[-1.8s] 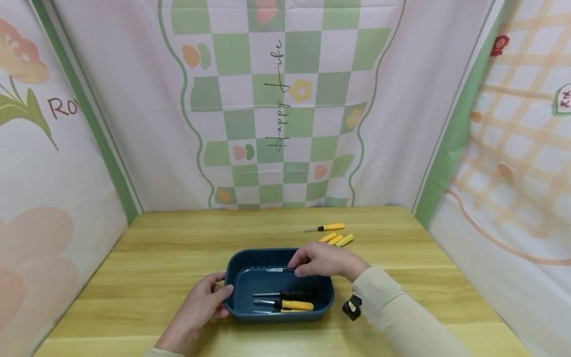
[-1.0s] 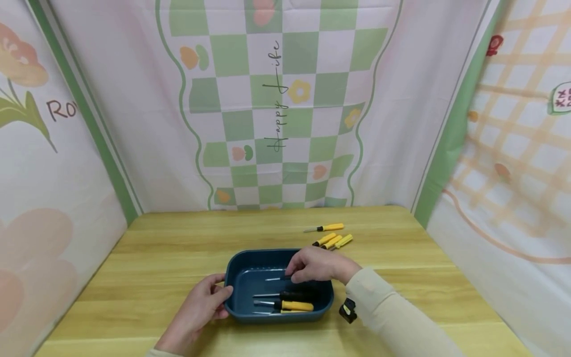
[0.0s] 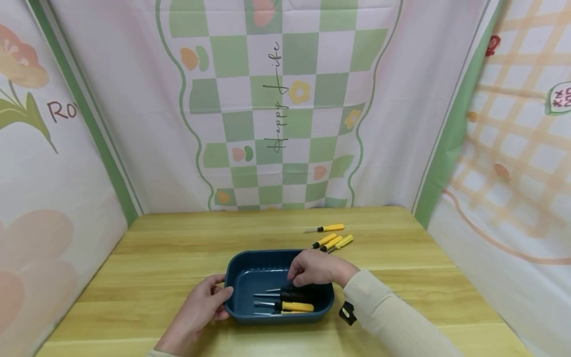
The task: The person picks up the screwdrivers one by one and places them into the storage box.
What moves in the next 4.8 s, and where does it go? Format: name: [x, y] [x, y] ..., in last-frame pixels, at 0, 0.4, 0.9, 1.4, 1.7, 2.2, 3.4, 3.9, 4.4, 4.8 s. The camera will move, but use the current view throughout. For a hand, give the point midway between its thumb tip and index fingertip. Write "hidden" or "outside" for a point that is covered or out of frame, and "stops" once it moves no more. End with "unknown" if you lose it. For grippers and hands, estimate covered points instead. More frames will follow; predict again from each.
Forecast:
small black screwdriver: [286, 288] [283, 278] stops
right hand: [303, 282] [303, 283] [303, 282] [303, 275] [304, 271] [305, 261] [322, 243] [333, 236] [339, 235] [342, 236]

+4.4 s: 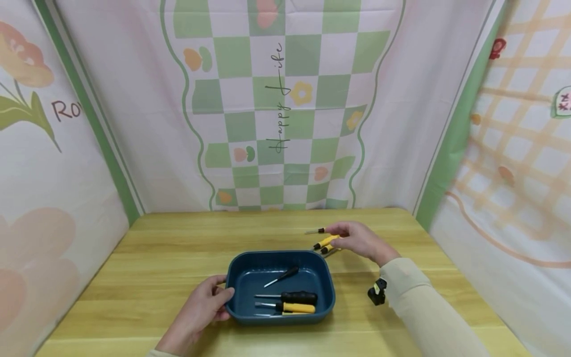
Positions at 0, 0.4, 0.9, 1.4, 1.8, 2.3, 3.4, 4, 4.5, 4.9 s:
long all-yellow-handled screwdriver: [337, 249] [337, 249] [337, 249] [337, 249] [337, 249] [339, 247] [339, 252] [340, 254] [341, 256] [341, 260]
right hand: [340, 236] [343, 236] [347, 236] [348, 236] [349, 237] [352, 239] [353, 248] [353, 253] [354, 257] [356, 260]

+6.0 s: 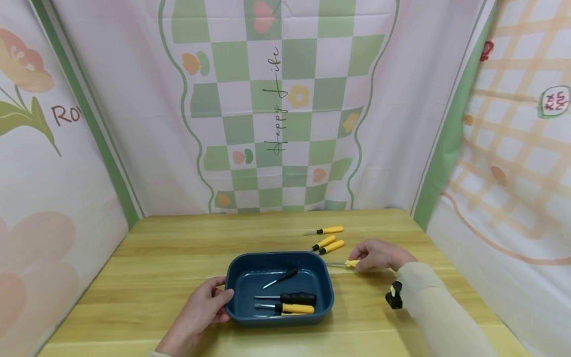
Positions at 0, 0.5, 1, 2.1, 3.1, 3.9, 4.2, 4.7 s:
long all-yellow-handled screwdriver: [349, 264] [352, 261] [350, 253] [324, 247] [298, 261] [290, 280] stops
right hand: [366, 266] [370, 264] [366, 255] [342, 248] [314, 263] [306, 278] stops

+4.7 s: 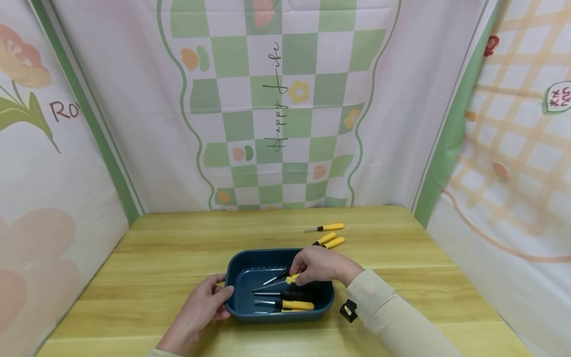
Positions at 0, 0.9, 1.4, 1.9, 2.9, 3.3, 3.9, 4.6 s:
right hand: [304, 279] [304, 279] [304, 278] [304, 276] [306, 259] [311, 250] [323, 237] [333, 230]

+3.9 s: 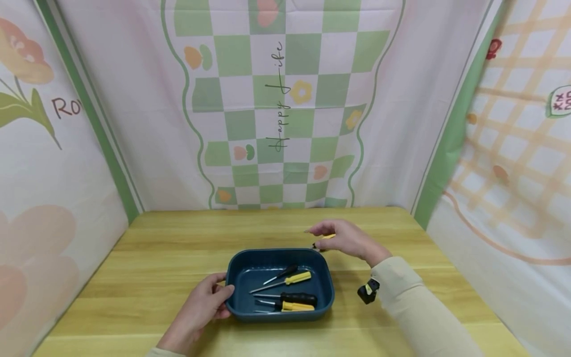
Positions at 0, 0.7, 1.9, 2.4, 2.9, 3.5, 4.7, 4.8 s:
right hand: [324, 238] [333, 232] [337, 234] [339, 235] [339, 238] [341, 242] [341, 251] [341, 251]

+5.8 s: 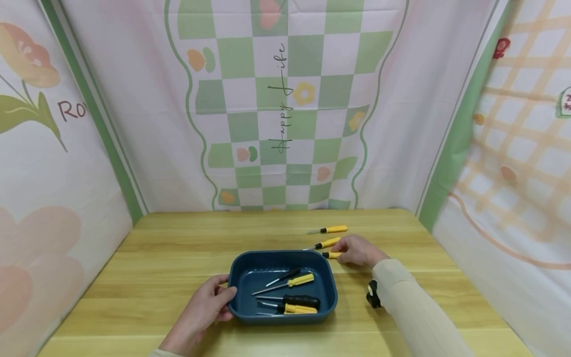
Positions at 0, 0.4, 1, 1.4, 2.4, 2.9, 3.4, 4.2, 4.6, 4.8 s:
yellow screwdriver with black collar: [331, 255] [332, 257] [334, 254] [334, 251] [331, 245] [324, 246] [312, 249] [296, 261] [291, 268] [288, 273]
right hand: [348, 257] [349, 258] [351, 258] [352, 255] [347, 247] [341, 248] [329, 251] [314, 263] [309, 270] [307, 275]

